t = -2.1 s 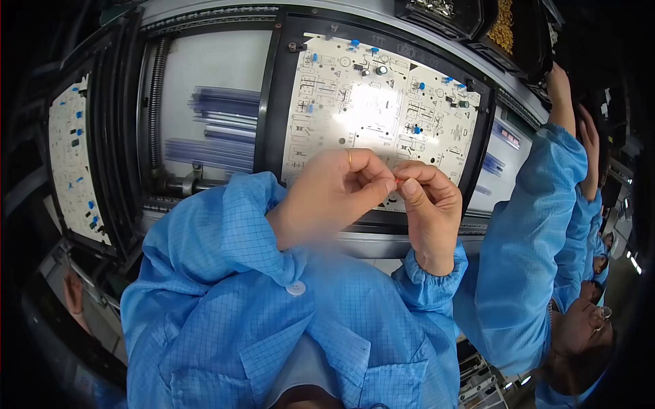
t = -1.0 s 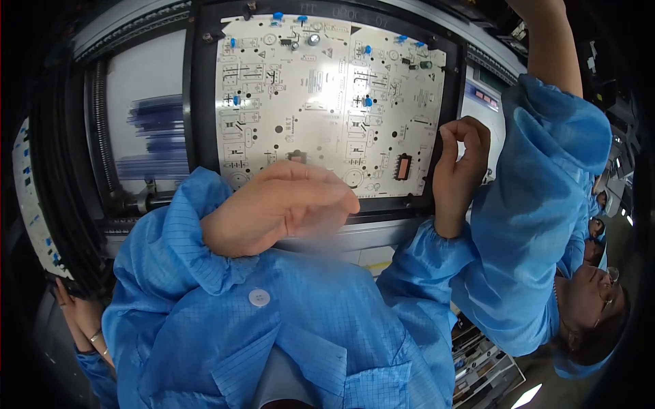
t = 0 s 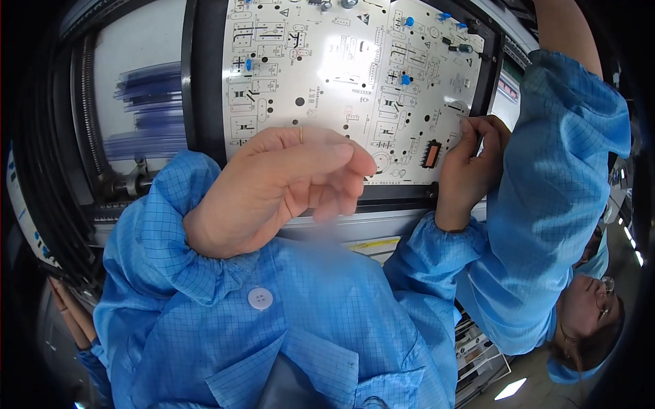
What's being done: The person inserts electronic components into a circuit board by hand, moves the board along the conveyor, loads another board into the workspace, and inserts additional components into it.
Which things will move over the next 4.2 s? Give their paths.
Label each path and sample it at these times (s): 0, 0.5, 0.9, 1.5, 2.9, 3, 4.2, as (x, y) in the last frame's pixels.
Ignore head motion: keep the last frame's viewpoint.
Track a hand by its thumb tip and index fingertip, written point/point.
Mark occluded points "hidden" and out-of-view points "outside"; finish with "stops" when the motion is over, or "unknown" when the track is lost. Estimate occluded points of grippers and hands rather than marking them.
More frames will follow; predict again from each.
white circuit board in black carrier: (353, 87) (353, 87) (353, 87) (353, 87) (354, 72) (355, 72) (537, 148)
white circuit board in black carrier: (23, 210) (23, 210) (23, 210) (23, 210) (23, 210) (23, 210) (30, 177)
left hand: (337, 141)/(361, 168) (316, 98)/(377, 122) (332, 111)/(380, 124) (360, 153)/(361, 151) (210, 100)/(219, 64) (211, 99)/(221, 64) (62, 256)/(57, 275)
right hand: (466, 122)/(467, 125) (367, 163)/(365, 158) (353, 157)/(348, 145) (382, 135)/(367, 132) (402, 98)/(399, 95) (403, 97)/(400, 95) unknown

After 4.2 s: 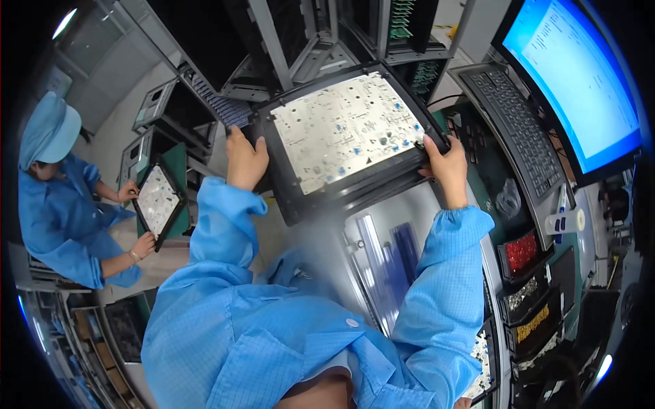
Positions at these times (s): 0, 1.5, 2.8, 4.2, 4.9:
white circuit board in black carrier: (346, 130) (399, 294) (420, 286) (420, 294) (420, 294)
black transformer with copper-colored top: hidden hidden hidden (481, 335) (423, 346)
left hand: (261, 138)/(239, 121) (401, 206)/(391, 201) (415, 211)/(404, 213) (458, 129)/(459, 120) (387, 284)/(405, 273)
right hand: (429, 139)/(445, 139) (430, 353)/(436, 343) (448, 340)/(453, 335) (467, 342)/(483, 327) (398, 350)/(414, 347)

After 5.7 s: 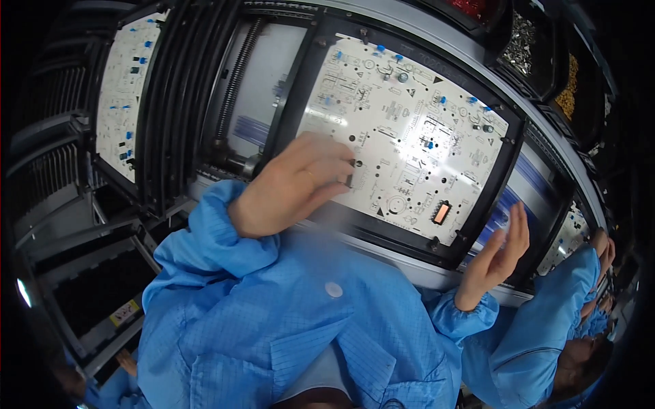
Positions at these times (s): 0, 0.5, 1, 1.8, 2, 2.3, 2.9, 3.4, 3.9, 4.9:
black transformer with copper-colored top: (349, 174) (356, 178) (359, 180) (315, 163) (303, 158) stops
small silver metal pins: hidden hidden hidden hidden hidden hidden hidden hidden (491, 160) (461, 163)
left hand: (337, 189)/(347, 171) (346, 195)/(359, 177) (348, 197)/(361, 178) (351, 160)/(372, 140) outside outside outside outside (411, 92)/(420, 94) (361, 146)/(378, 126)
right hand: (493, 226)/(502, 207) (504, 220)/(508, 202) (501, 219)/(503, 202) (483, 201)/(486, 187) (528, 111)/(534, 97) (515, 50)/(513, 40) (523, 39)/(515, 23) (532, 38)/(526, 27) (500, 163)/(499, 151) (472, 167)/(471, 155)

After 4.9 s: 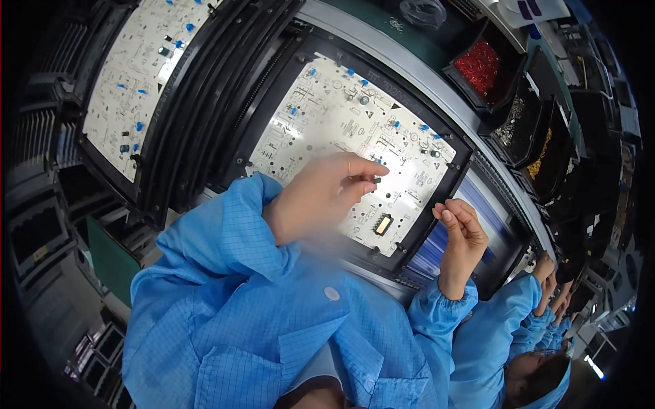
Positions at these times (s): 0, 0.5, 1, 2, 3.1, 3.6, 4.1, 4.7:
small black capacitor: (377, 180) (363, 177) (361, 186) (359, 187) (353, 184) (414, 148) (425, 154) (425, 153)
small silver metal pins: (438, 208) (431, 201) (431, 186) (435, 187) (438, 194) hidden hidden hidden
left hand: (368, 187)/(383, 172) (358, 186)/(373, 174) (351, 190)/(362, 180) (347, 188)/(363, 179) (337, 190)/(351, 176) (410, 152)/(418, 144) (421, 153)/(429, 150) (417, 154)/(425, 149)
right hand: (446, 212)/(447, 203) (436, 208)/(447, 193) (438, 191)/(459, 176) (443, 196)/(447, 187) (456, 199)/(456, 187) (505, 114)/(504, 99) (501, 111)/(503, 101) (499, 105)/(502, 98)

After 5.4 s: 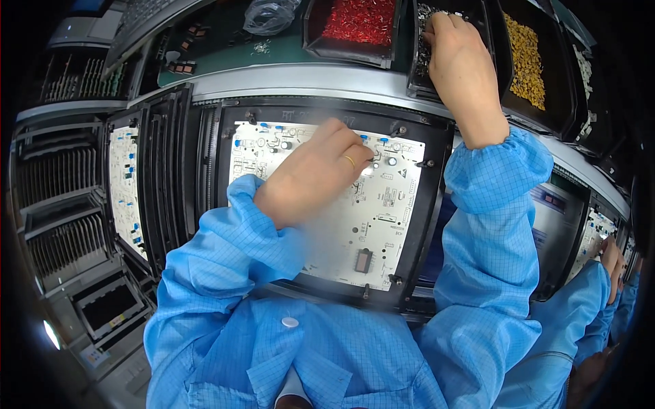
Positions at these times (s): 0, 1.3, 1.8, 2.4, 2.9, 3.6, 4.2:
small silver metal pins: hidden hidden hidden hidden (464, 120) (354, 178) (342, 181)
left hand: (358, 170)/(366, 156) (360, 171)/(372, 157) (360, 174)/(375, 157) (370, 185)/(380, 162) (241, 53)/(240, 40) (248, 35)/(243, 34) (216, 25)/(221, 23)

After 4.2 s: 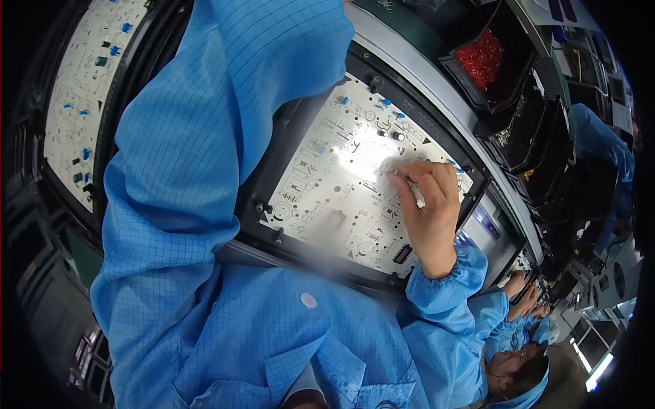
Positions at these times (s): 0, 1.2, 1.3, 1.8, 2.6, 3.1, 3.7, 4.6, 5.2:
small black capacitor: hidden (371, 175) (359, 182) (344, 187) (361, 164) (387, 129) (391, 135) stops
left hand: outside (359, 185)/(370, 163) (349, 190)/(360, 168) (341, 194)/(341, 180) (355, 171)/(360, 156) (383, 135)/(386, 124) (381, 132)/(390, 127) (382, 137)/(391, 131) (380, 137)/(391, 130)
right hand: (398, 181)/(406, 173) (407, 180)/(409, 172) (407, 180)/(408, 172) (410, 181)/(409, 168) (508, 116)/(510, 100) (495, 67)/(497, 56) (485, 69)/(482, 69) (483, 68)/(481, 67) (487, 66)/(485, 60)

